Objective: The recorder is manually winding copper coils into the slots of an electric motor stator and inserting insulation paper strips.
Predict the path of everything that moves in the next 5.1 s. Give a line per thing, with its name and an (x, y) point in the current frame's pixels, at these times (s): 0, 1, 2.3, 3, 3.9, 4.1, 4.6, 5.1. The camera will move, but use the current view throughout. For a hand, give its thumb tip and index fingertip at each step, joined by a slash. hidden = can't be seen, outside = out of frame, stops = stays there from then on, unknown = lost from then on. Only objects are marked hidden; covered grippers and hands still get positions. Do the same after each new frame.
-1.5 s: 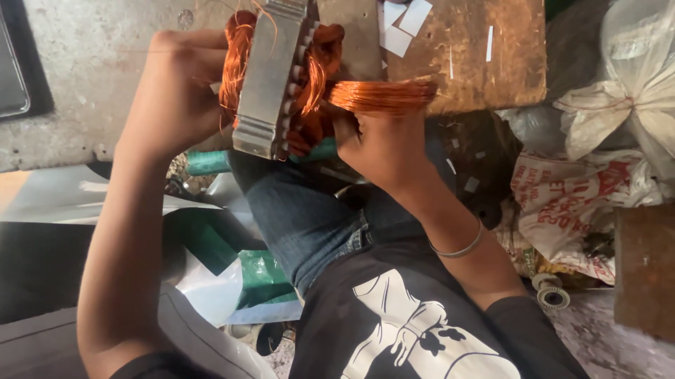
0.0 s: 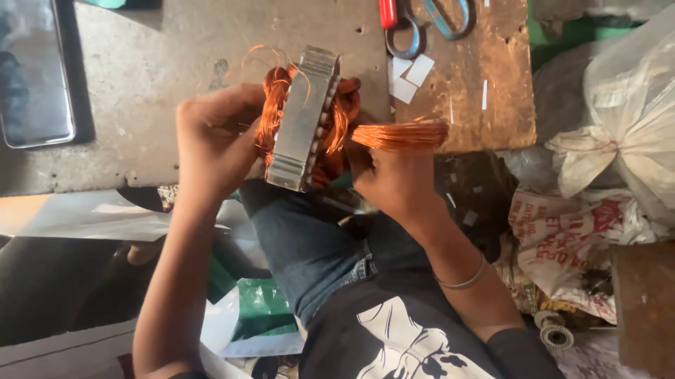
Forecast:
metal motor stator with copper windings: (303, 118) (304, 117) (303, 117) (303, 116) (297, 123) (297, 121) (291, 123) (287, 119)
loose copper wire coil: (401, 136) (397, 133) (396, 125) (400, 110) (395, 119) (397, 118) (392, 112) (391, 107)
left hand: (279, 109)/(281, 96) (285, 131)/(297, 106) (272, 146)/(272, 140) (278, 140)/(272, 138) (275, 136)/(281, 120) (282, 131)/(288, 109) (278, 131)/(283, 112) (268, 134)/(278, 118)
right hand: (351, 146)/(363, 152) (351, 148)/(362, 151) (348, 142)/(365, 149) (348, 140)/(361, 128) (343, 143)/(362, 148) (344, 145)/(365, 153) (338, 144)/(356, 120) (341, 143)/(354, 135)

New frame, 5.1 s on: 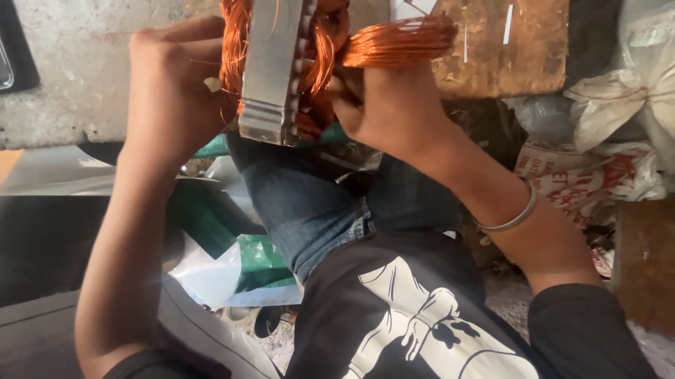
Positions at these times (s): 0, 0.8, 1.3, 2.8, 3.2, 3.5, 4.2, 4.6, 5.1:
loose copper wire coil: (400, 43) (399, 36) (412, 27) (404, 49) (403, 56) (403, 48) (399, 47) (407, 46) (409, 42)
left hand: (252, 76)/(263, 54) (264, 65)/(258, 49) (252, 69)/(253, 56) (261, 61)/(255, 45) (277, 83)/(277, 14) (285, 71)/(260, 3) (278, 61)/(270, 29) (277, 47)/(263, 30) (277, 51)/(263, 32)
right hand: (340, 89)/(355, 79) (333, 91)/(354, 75) (341, 94)/(372, 87) (338, 112)/(359, 66) (341, 106)/(362, 70) (339, 99)/(361, 53) (338, 101)/(361, 72) (342, 91)/(351, 62) (346, 98)/(349, 66)

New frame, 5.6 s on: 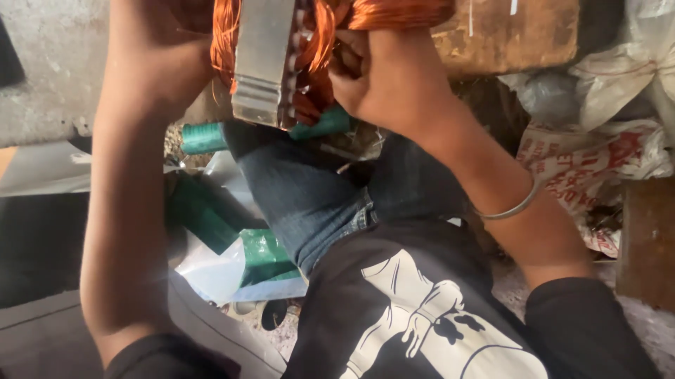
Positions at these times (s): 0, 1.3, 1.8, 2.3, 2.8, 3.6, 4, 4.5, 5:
metal motor stator with copper windings: (267, 40) (251, 32) (260, 31) (255, 35) (259, 36) (233, 32) (239, 31) (233, 31) (244, 26)
loose copper wire coil: (401, 12) (390, 14) (391, 23) (388, 19) (391, 16) (369, 13) (369, 12) (367, 14) (379, 9)
left hand: (256, 28)/outside (261, 40)/outside (272, 43)/outside (262, 33)/outside (238, 26)/(227, 23) (226, 19)/(208, 33) (230, 23)/(209, 38) (242, 18)/(232, 19) (225, 5)/(201, 29)
right hand: (336, 61)/(340, 48) (323, 69)/(342, 43) (324, 77)/(343, 51) (329, 75)/(336, 59) (328, 58)/(330, 25) (317, 55)/(315, 34) (319, 59)/(321, 31) (324, 57)/(321, 34) (338, 52)/(315, 27)

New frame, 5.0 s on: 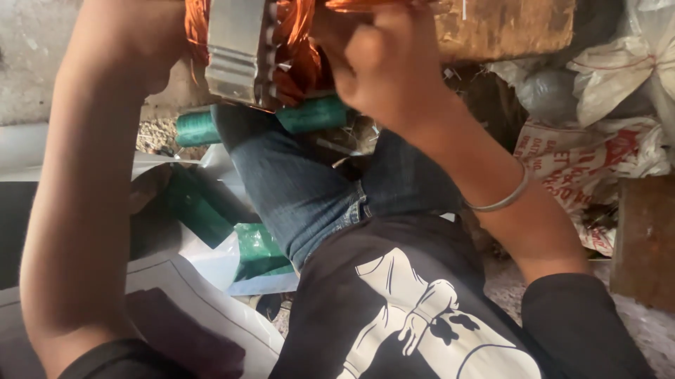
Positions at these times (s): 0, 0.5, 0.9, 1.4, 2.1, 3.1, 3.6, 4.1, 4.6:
metal motor stator with copper windings: (239, 21) (246, 32) (240, 27) (234, 33) (216, 39) (250, 43) (258, 48) (263, 60) (261, 30)
loose copper wire coil: (377, 4) (382, 18) (378, 8) (366, 7) (345, 17) (388, 22) (382, 41) (372, 51) (389, 33)
left hand: outside/(196, 24) (246, 19)/(230, 9) (236, 22)/(228, 17) (223, 16)/(209, 22) (200, 49)/(200, 4) (250, 19)/outside (258, 39)/(246, 13) (253, 47)/(251, 1) (177, 63)/(144, 46)
right hand: (335, 48)/(311, 22) (324, 40)/(353, 55) (320, 39)/(338, 32) (324, 52)/(313, 38) (327, 75)/(318, 53) (317, 43)/(351, 61) (316, 60)/(364, 79) (322, 76)/(340, 86) (456, 7)/outside

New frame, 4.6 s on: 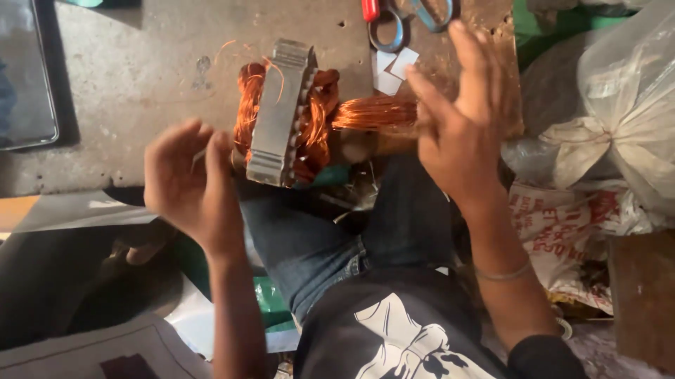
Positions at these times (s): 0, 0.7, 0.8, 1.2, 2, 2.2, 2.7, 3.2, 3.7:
small white insulation paper piece: (388, 83) (405, 153) (393, 190) (364, 210) hidden hidden hidden hidden hidden
left hand: (217, 136)/(195, 125) (326, 205)/(318, 202) (360, 209)/(349, 193) (361, 220)/(361, 204) (267, 117)/(261, 109) (269, 116)/(263, 114) (267, 118)/(261, 114) (270, 116)/(261, 115) (269, 112)/(263, 113)
right hand: (426, 99)/(413, 72) (413, 161)/(411, 154) (407, 190)/(409, 187) (383, 215)/(377, 208) (336, 137)/(362, 150) (335, 137)/(365, 155) (338, 143)/(359, 152) (339, 140)/(356, 145) (337, 138)/(353, 136)

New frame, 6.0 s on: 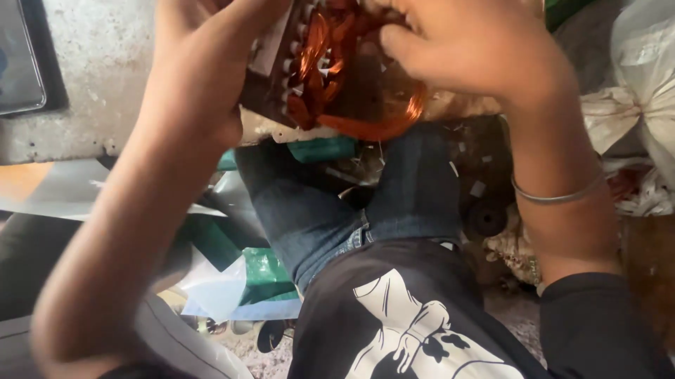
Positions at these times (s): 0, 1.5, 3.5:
loose copper wire coil: (385, 122) (361, 145) (374, 122)
left hand: outside (186, 55)/(188, 49) unknown
right hand: (388, 26)/outside (352, 63)/(369, 68) (395, 67)/(398, 61)

